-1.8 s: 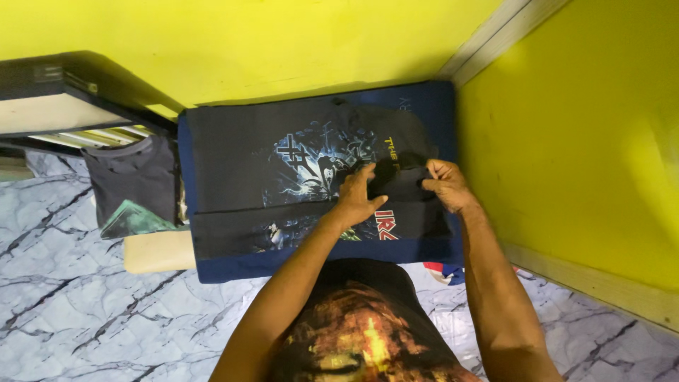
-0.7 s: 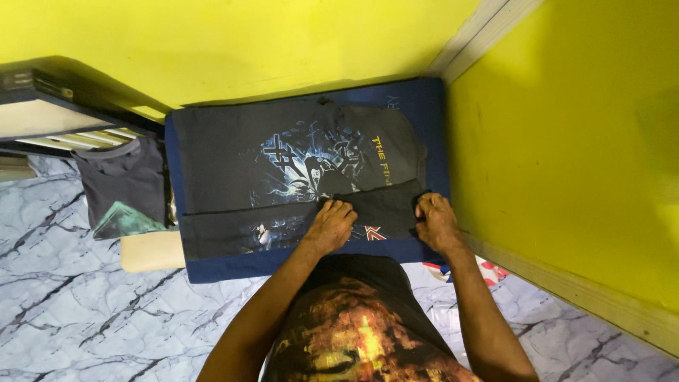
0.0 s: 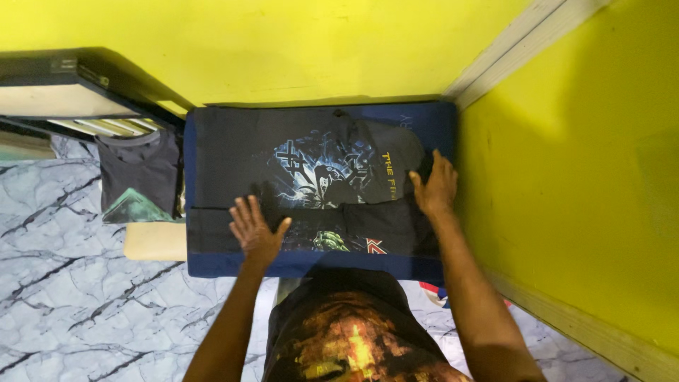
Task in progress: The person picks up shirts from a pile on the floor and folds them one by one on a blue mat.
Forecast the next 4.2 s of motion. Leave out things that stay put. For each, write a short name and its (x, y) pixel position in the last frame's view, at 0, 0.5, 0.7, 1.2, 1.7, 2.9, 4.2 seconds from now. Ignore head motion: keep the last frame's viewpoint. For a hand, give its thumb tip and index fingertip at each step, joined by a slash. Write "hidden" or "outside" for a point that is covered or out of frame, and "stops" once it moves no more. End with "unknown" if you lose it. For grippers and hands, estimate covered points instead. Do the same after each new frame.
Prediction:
black Iron Maiden T-shirt: (316, 183) (316, 181) (316, 180) (316, 180) (319, 182) (306, 196) (313, 189)
left hand: (290, 221)/(250, 197) (277, 239)/(232, 216) (276, 240)/(232, 216) (213, 249)/(186, 244) (208, 243)/(196, 239) (253, 228)/(215, 191) (257, 228)/(216, 189)
right hand: (413, 173)/(435, 152) (429, 158)/(443, 154) (421, 154)/(452, 143) (423, 229)/(446, 229) (428, 234)/(444, 231) (396, 160)/(411, 152) (398, 116)/(403, 133)

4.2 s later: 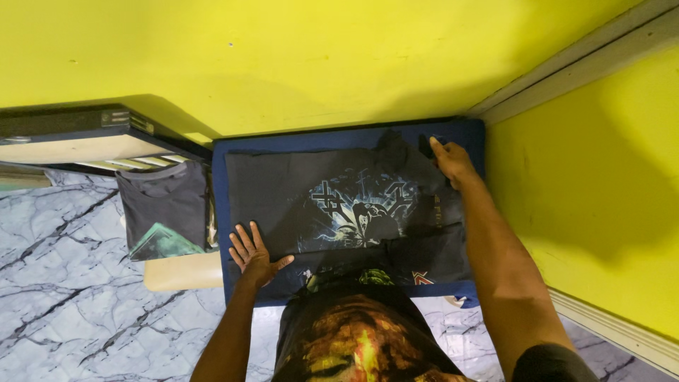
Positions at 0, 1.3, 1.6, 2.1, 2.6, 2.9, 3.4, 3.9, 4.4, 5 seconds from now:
black Iron Maiden T-shirt: (350, 218) (357, 220) (354, 222) (353, 248) (353, 250) (353, 251) (353, 249) (355, 256) (353, 247) (359, 245)
left hand: (295, 260)/(250, 223) (247, 171)/(243, 159) (234, 201)/(232, 190) (236, 255)/(238, 244) (242, 261)/(238, 252) (242, 264)/(230, 248) (233, 265)/(228, 266) (281, 270)/(271, 255) (285, 227)/(264, 205) (278, 227)/(250, 210)
right hand: (433, 141)/(435, 155) (452, 146)/(468, 118) (471, 182)/(476, 159) (471, 261)/(461, 254) (452, 266)/(443, 257) (425, 284)/(436, 265) (412, 279)/(421, 261) (426, 265)/(443, 256) (456, 197)/(461, 211) (467, 200)/(478, 198)

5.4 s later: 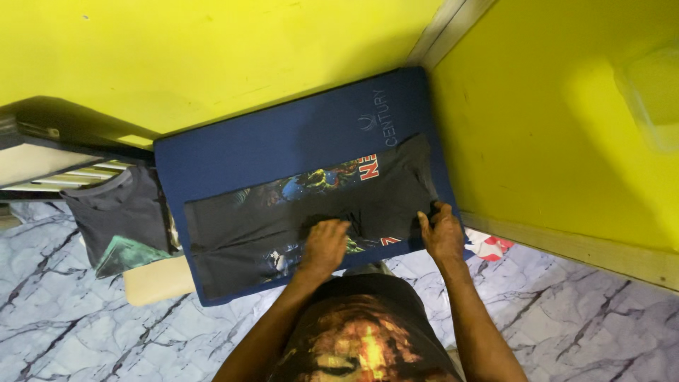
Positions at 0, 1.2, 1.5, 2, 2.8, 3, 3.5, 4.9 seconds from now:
left hand: (345, 237)/(346, 221) (355, 183)/(351, 195) (360, 193)/(353, 199) (377, 205)/(371, 185) (308, 184)/(293, 172) (310, 204)/(287, 183) (218, 242)/(193, 229) (205, 248)/(180, 254)
right hand: (419, 214)/(437, 205) (412, 184)/(417, 165) (415, 178)/(423, 178) (393, 186)/(401, 163) (408, 142)/(428, 121) (375, 181)/(399, 148) (350, 203)/(370, 169) (265, 284)/(261, 247)

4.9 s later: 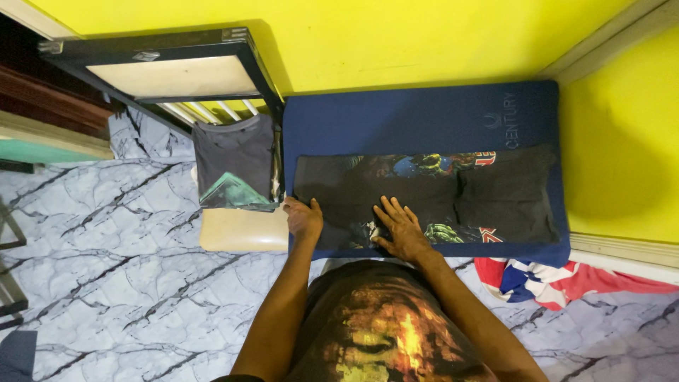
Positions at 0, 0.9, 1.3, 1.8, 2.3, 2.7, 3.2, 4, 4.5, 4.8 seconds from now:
black Iron Maiden T-shirt: (422, 199) (452, 198) (457, 199) (465, 200) (465, 200) (468, 199) (467, 198) (519, 193) (512, 196) (525, 189)
left hand: (314, 199)/(290, 200) (408, 217)/(399, 197) (372, 219)/(364, 211) (384, 204)/(371, 199) (381, 205)/(370, 207) (381, 205)/(371, 205) (375, 208)/(369, 210) (445, 210)/(446, 202) (491, 213)/(470, 199) (513, 199)/(509, 187)
right hand: (373, 242)/(376, 207) (402, 179)/(381, 186) (398, 197)/(397, 185) (430, 201)/(437, 187) (429, 184)/(446, 188) (437, 179)/(445, 175) (438, 179)/(450, 175) (548, 186)/(540, 176) (553, 193)/(554, 192) (562, 185)/(584, 182)

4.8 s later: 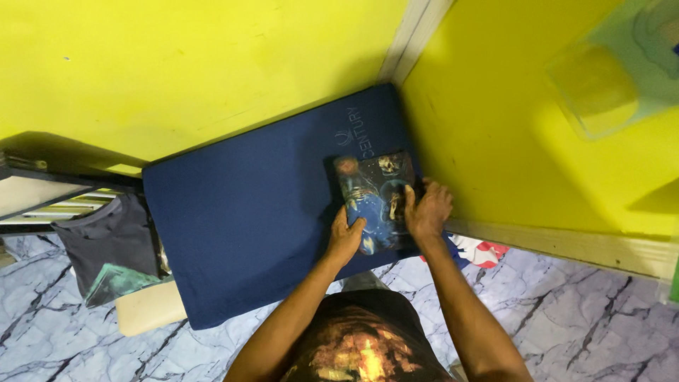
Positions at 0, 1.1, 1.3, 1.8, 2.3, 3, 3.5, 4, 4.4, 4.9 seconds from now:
black Iron Maiden T-shirt: (377, 204) (309, 221) (309, 220) (310, 219) (308, 220) (316, 218) (316, 217) (200, 270) (100, 260) (100, 253)
left hand: (364, 219)/(361, 206) (283, 254)/(272, 253) (276, 250)/(276, 257) (273, 256)/(275, 259) (270, 243)/(266, 246) (281, 232)/(270, 240) (274, 230)/(269, 241) (133, 297)/(132, 292) (28, 283)/(24, 282) (72, 271)/(39, 261)
right hand: (409, 189)/(427, 181) (349, 228)/(356, 220) (351, 227)/(355, 223) (352, 225)/(357, 227) (338, 223)/(348, 221) (340, 209)/(356, 208) (337, 209)/(349, 208) (203, 257)/(214, 247) (106, 248)/(119, 241) (84, 278)/(94, 243)

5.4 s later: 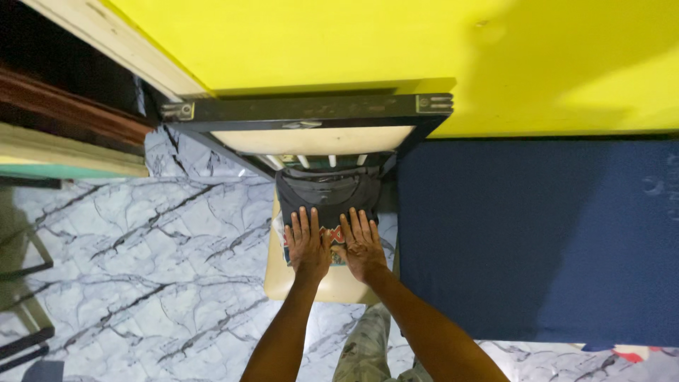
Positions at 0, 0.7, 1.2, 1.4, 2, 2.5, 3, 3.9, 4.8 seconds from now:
left hand: (328, 233)/(313, 211) (451, 360)/(451, 330) outside outside outside outside outside outside outside
right hand: (332, 249)/(344, 215) outside/(518, 377) outside outside outside outside outside outside outside

